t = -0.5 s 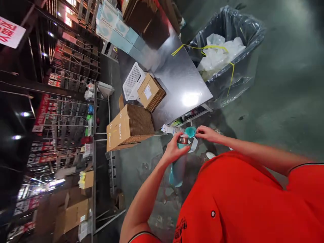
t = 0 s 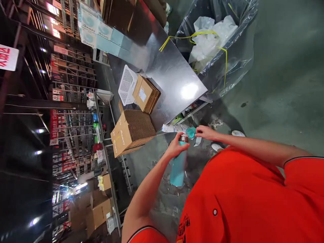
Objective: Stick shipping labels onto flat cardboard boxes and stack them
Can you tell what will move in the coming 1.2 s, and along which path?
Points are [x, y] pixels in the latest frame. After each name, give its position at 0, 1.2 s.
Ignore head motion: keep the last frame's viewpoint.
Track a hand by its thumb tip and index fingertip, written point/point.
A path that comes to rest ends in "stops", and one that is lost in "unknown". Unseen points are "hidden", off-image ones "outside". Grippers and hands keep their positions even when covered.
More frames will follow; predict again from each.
teal water bottle: [179, 161] [187, 165]
left hand: [189, 145]/[184, 135] [193, 151]/[189, 138]

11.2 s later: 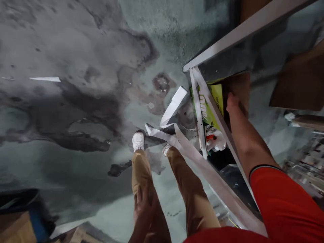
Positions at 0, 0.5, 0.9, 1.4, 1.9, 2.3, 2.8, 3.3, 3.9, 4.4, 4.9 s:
strip of shipping labels: [215, 181] [215, 181] [215, 181] [231, 194] hidden hidden outside hidden hidden hidden hidden

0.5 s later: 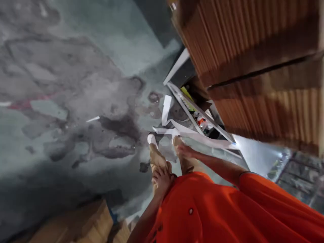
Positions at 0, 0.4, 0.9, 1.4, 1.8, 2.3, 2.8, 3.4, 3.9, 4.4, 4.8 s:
strip of shipping labels: [208, 141] [208, 141] [214, 143] [237, 165] [249, 145] [216, 117] [232, 76] [243, 82] [238, 101] [249, 132] [240, 126]
flat Sbeauty cardboard box: hidden outside outside outside outside outside outside [285, 95] outside [295, 108] [295, 108]
white shipping label: hidden hidden hidden hidden hidden [264, 86] [276, 89] [259, 92] [313, 102] [290, 107] [290, 107]
left hand: [170, 176]/[164, 169] [206, 155]/[205, 157] [235, 150]/[234, 152] outside outside [286, 134]/[258, 133] outside/[304, 73] outside/[303, 106] outside/[299, 128] outside outside

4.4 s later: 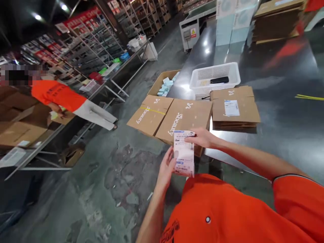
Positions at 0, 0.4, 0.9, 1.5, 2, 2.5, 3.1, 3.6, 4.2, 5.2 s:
strip of shipping labels: [184, 154] [176, 153] [155, 143] [170, 137] [174, 141] [159, 133] [158, 135] [180, 153] [187, 153] [176, 145]
flat Sbeauty cardboard box: [186, 120] [186, 120] [186, 120] [195, 121] [190, 116] [184, 122] [181, 118] [183, 121] [179, 111] [232, 101]
white shipping label: hidden hidden [183, 126] [195, 123] [184, 119] [177, 123] [176, 120] [182, 122] [181, 111] [229, 104]
left hand: [177, 155]/[176, 148] [174, 144]/[172, 149] [155, 150]/[158, 152] [169, 144]/[173, 145] [170, 141]/[174, 144] [159, 130]/[159, 132] [157, 134]/[159, 136] [172, 165]/[177, 163] [176, 156]/[179, 156] [176, 150]/[179, 149]
right hand: [183, 142]/[187, 143] [176, 141]/[178, 143] [176, 121]/[178, 113] [214, 128]/[215, 125] [205, 130]/[210, 124] [200, 135]/[202, 128] [194, 130]/[197, 119] [190, 144]/[189, 138] [198, 127]/[191, 119] [247, 114]/[240, 110]

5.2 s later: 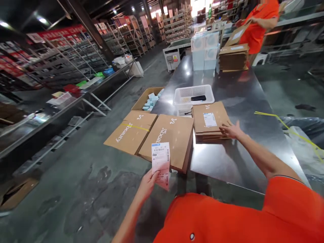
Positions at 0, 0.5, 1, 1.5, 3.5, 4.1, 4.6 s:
strip of shipping labels: [161, 165] [161, 176] [156, 166] [149, 159] hidden [205, 155] [162, 174]
flat Sbeauty cardboard box: [169, 139] [169, 139] [169, 139] [169, 139] [226, 121] [231, 118] [231, 118]
white shipping label: hidden hidden [166, 139] [167, 140] [219, 124] [225, 120] [225, 120]
left hand: [161, 171]/[164, 168] [158, 181]/[160, 165] [153, 170]/[152, 173] [145, 160]/[150, 159] unknown
right hand: [224, 129]/[218, 126] [162, 160]/[170, 163] [166, 135]/[169, 133] [156, 159]/[153, 150] [236, 116]/[233, 119] [203, 140]/[205, 142] [162, 160]/[166, 163]

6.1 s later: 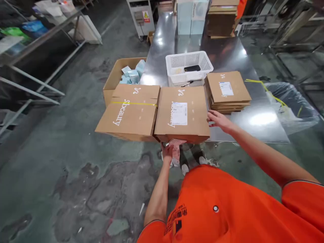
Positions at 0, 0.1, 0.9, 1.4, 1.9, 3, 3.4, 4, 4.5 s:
strip of shipping labels: hidden [176, 151] [215, 131] [220, 127] [217, 135] [213, 123] [228, 124] [208, 137] [188, 136]
flat Sbeauty cardboard box: [182, 111] [185, 111] [204, 97] [230, 88] [230, 88] hidden hidden hidden hidden
flat Sbeauty cardboard box: hidden hidden [191, 108] [191, 108] [191, 108] [223, 89] [233, 86] stops
white shipping label: [179, 113] [182, 112] [201, 100] [228, 90] [228, 90] hidden hidden hidden hidden
white shipping label: hidden hidden hidden hidden hidden [220, 93] [231, 87] stops
right hand: [208, 113]/[206, 111] [208, 113]/[205, 113] [245, 92]/[240, 87] [242, 103]/[232, 90] [210, 119]/[209, 122] [243, 91]/[242, 87] [233, 106]/[222, 104] [195, 110]/[193, 110] [195, 130]/[187, 122]

